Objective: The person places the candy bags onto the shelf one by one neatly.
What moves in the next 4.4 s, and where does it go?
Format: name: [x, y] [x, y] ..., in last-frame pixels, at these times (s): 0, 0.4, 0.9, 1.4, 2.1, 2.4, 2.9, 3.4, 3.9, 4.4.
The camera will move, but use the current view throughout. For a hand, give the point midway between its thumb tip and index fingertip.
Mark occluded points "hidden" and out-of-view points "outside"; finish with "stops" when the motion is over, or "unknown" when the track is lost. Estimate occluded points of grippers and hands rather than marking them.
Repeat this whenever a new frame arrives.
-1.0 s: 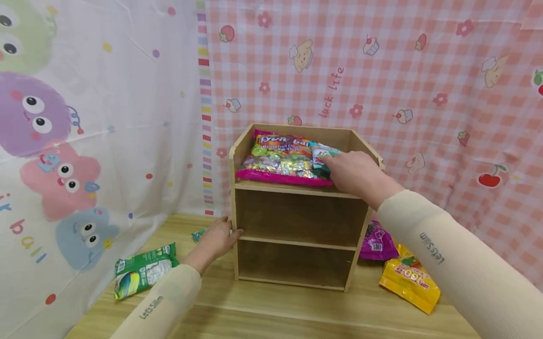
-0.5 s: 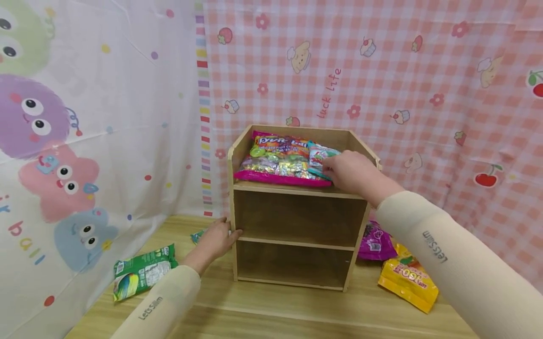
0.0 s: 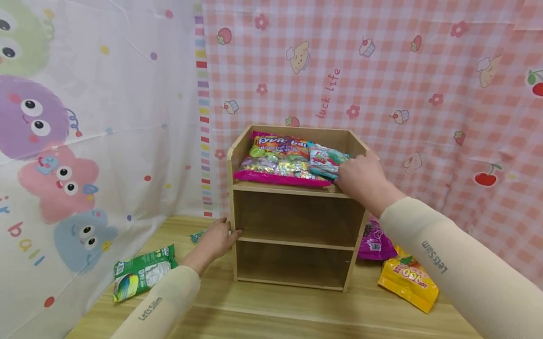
right hand: [340, 181] [342, 179] [344, 181] [343, 182] [322, 175] [320, 175] [322, 175] [329, 169] [345, 188] [331, 178]

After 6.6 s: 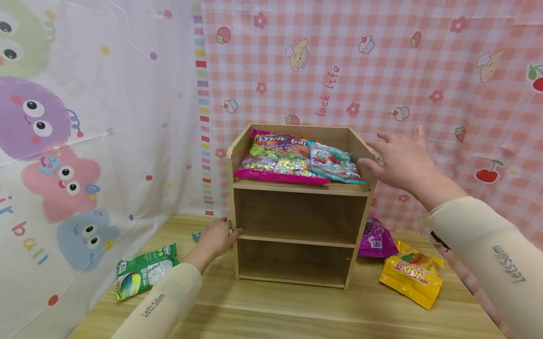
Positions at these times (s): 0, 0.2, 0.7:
right hand: [356, 152] [367, 148] [404, 166]

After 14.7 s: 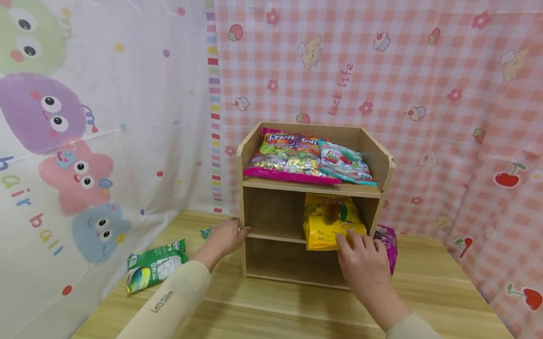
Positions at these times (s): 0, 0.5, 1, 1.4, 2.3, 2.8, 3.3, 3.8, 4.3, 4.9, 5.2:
right hand: [334, 237] [322, 230] [322, 236] [324, 229] [308, 243] [338, 237] [333, 240] [312, 243] [311, 239] [303, 236] [308, 237]

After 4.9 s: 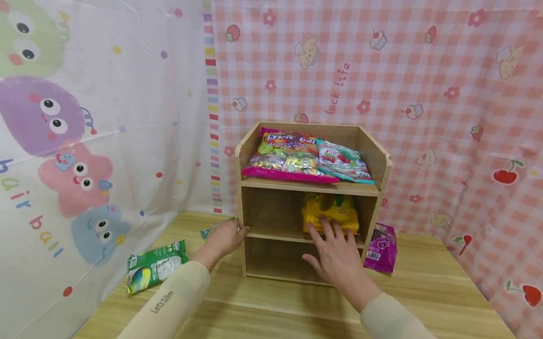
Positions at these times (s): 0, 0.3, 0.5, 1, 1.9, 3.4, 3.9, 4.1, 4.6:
left hand: [244, 229] [243, 228] [244, 229] [244, 228] [244, 229] [244, 229] [238, 227] [225, 233] [199, 244]
right hand: [302, 236] [307, 236] [311, 236] [326, 235] [365, 225] [364, 218] stops

